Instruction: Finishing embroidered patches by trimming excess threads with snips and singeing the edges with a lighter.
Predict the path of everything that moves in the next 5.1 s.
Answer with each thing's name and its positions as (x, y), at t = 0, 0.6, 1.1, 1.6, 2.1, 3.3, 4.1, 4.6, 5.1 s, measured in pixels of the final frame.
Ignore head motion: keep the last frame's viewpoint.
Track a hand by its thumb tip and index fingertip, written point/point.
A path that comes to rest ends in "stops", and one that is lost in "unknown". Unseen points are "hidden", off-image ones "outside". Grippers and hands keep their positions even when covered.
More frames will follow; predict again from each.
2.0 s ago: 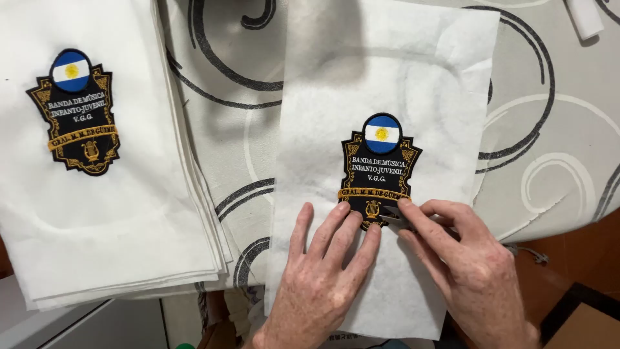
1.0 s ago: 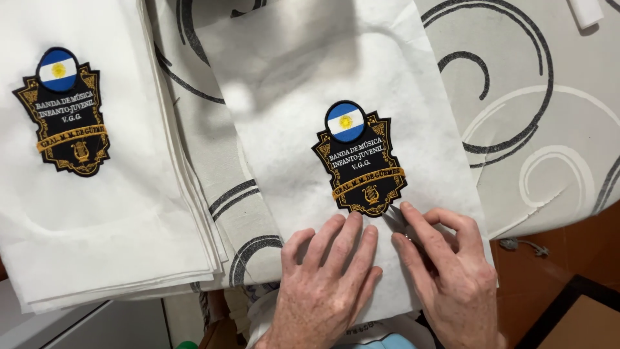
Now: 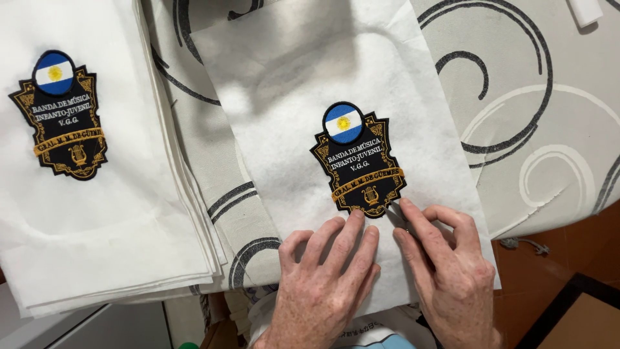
white backing sheet with embroidered patch: (355, 159) (359, 147) (362, 142) (359, 145) (358, 145) (364, 148) (364, 148) (355, 153) (352, 170)
metal thread snips: (409, 226) (408, 229) (415, 227) (409, 219) (414, 222) (457, 237) (464, 247) (464, 208) (426, 218)
left hand: (378, 257)/(373, 229) (377, 244)/(368, 214) (374, 202)/(381, 199) (379, 193)/(377, 187) (383, 199)/(384, 190) outside unknown
right hand: (400, 233)/(405, 202) (401, 238)/(409, 200) (410, 240)/(414, 202) (405, 227)/(403, 195) (410, 232)/(410, 199) (451, 242)/(455, 206) (450, 248)/(457, 215) (443, 223)/(458, 180) (414, 223)/(423, 193)

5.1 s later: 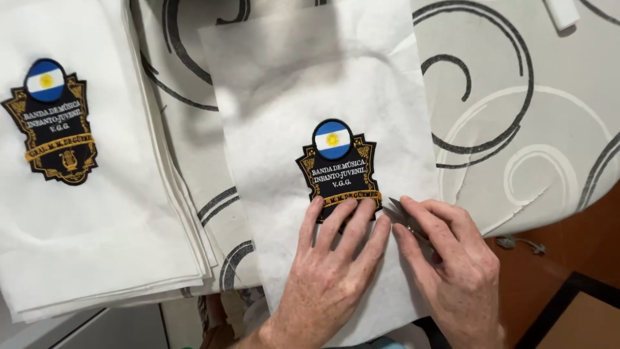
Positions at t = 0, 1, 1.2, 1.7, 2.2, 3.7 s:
white backing sheet with embroidered patch: (339, 176) (340, 176) (341, 176) (344, 177) (343, 175) (351, 169)
metal thread snips: (410, 223) (407, 222) (409, 219) (417, 216) (405, 219) (423, 226)
left hand: (373, 251)/(384, 219) (374, 248)/(383, 219) (374, 246)/(383, 221) (371, 249)/(381, 224) (365, 250)/(376, 225) (391, 212)/(384, 202)
right hand: (399, 228)/(406, 199) (398, 225)/(403, 197) (399, 225)/(404, 194) (408, 224)/(412, 191) (397, 226)/(396, 194) (411, 234)/(416, 200)

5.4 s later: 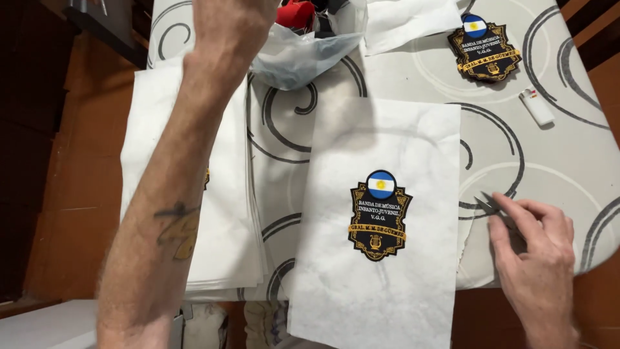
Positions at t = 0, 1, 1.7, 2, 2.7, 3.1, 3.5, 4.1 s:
white backing sheet with embroidered patch: (379, 214) (374, 255) stops
white lighter with red button: (537, 107) (517, 173) (384, 241) (365, 243) (389, 278) (443, 243) (402, 227) (409, 238)
left hand: outside/(256, 2) (312, 249)/(316, 261) (303, 284)/(293, 324) (302, 285)/(318, 305) (294, 274)/(282, 303) (293, 277)/(301, 269) (294, 283)/(303, 266) (293, 283)/(302, 264)
right hand: (490, 222)/(496, 197) (499, 160)/(499, 149) (374, 254)/(387, 251) (360, 258)/(368, 254) (356, 283)/(353, 241) (396, 246)/(409, 239) (391, 239)/(404, 239) (402, 229)/(418, 234)

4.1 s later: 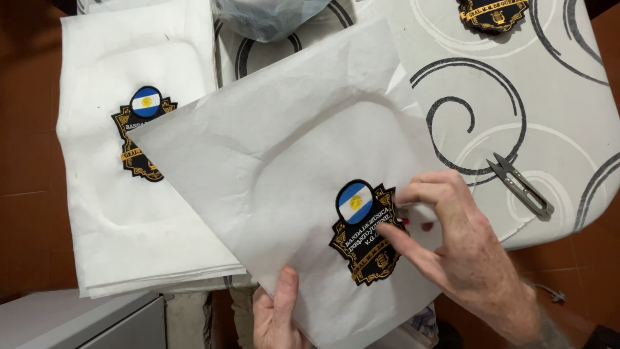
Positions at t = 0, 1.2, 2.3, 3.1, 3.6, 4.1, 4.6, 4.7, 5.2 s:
white backing sheet with embroidered patch: (367, 231) (367, 226) (363, 216) (367, 214) stops
white lighter with red button: (422, 218) (424, 230) (438, 269) (406, 250) (406, 252) (382, 258) (404, 278) (410, 272) (434, 244)
left hand: (289, 272)/(295, 249) (282, 272)/(292, 247) (281, 269)/(276, 297) (282, 265)/(280, 227) (282, 265)/(279, 228) (282, 265)/(274, 232) (268, 257)/(297, 234) (271, 258)/(297, 238) (275, 264)/(269, 235)
right hand: (413, 207)/(434, 214) (414, 249)/(428, 246) (419, 277)/(429, 295) (391, 263)/(409, 261) (391, 267)/(407, 261) (371, 270)/(390, 272) (353, 294)/(352, 265) (378, 282)/(380, 259) (406, 251)/(435, 250)

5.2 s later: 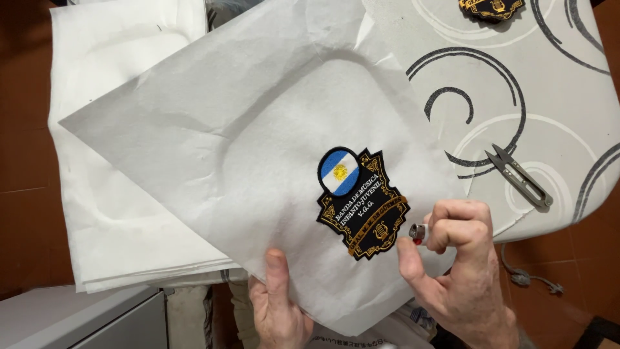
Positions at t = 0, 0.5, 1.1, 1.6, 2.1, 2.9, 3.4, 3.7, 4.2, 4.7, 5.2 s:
white backing sheet with embroidered patch: (360, 203) (354, 199) (357, 199) (360, 202) (358, 201) (362, 203) (353, 193) (346, 187) (394, 271) (423, 89) (386, 229)
metal thread snips: (519, 177) (519, 177) (519, 177) (519, 177) (519, 177) (519, 177) (519, 177) (519, 177) (519, 177) (519, 177) outside
white lighter with red button: (432, 235) (432, 243) (402, 261) (405, 245) (403, 243) (423, 221) (556, 162) (551, 122) stops
left hand: (271, 256)/(266, 227) (262, 258)/(260, 222) (266, 261)/(263, 223) (267, 260)/(265, 228) (269, 260)/(262, 228) (273, 258)/(263, 222) (267, 246)/(274, 228) (241, 225)/(259, 223) (436, 197)/(412, 203) (380, 246)/(341, 218) (445, 290)/(432, 268)
right hand: (403, 242)/(432, 240) (408, 251)/(431, 257) (389, 275)/(409, 279) (390, 259)/(412, 261) (392, 255)/(415, 258) (413, 234)/(429, 232) (510, 187)/(516, 178) (555, 128)/(550, 113) (511, 210)/(561, 137) (549, 181)/(560, 149) outside

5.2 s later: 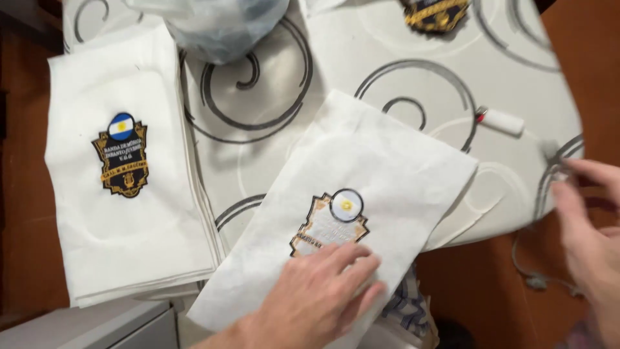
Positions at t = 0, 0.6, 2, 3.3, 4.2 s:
white backing sheet with embroidered patch: (330, 233) (330, 204) (335, 208) (334, 209) (332, 205)
metal thread snips: (564, 173) (376, 189) (376, 191) (378, 187) (425, 201)
left hand: (384, 287)/(373, 267) (337, 186)/(333, 172) (326, 190)/(330, 181) (328, 178)/(327, 177) (240, 51)/(244, 49)
right hand: (559, 183)/(568, 160) (363, 196)/(361, 169) (367, 198)/(366, 173) (366, 193)/(364, 174) (405, 208)/(413, 185)

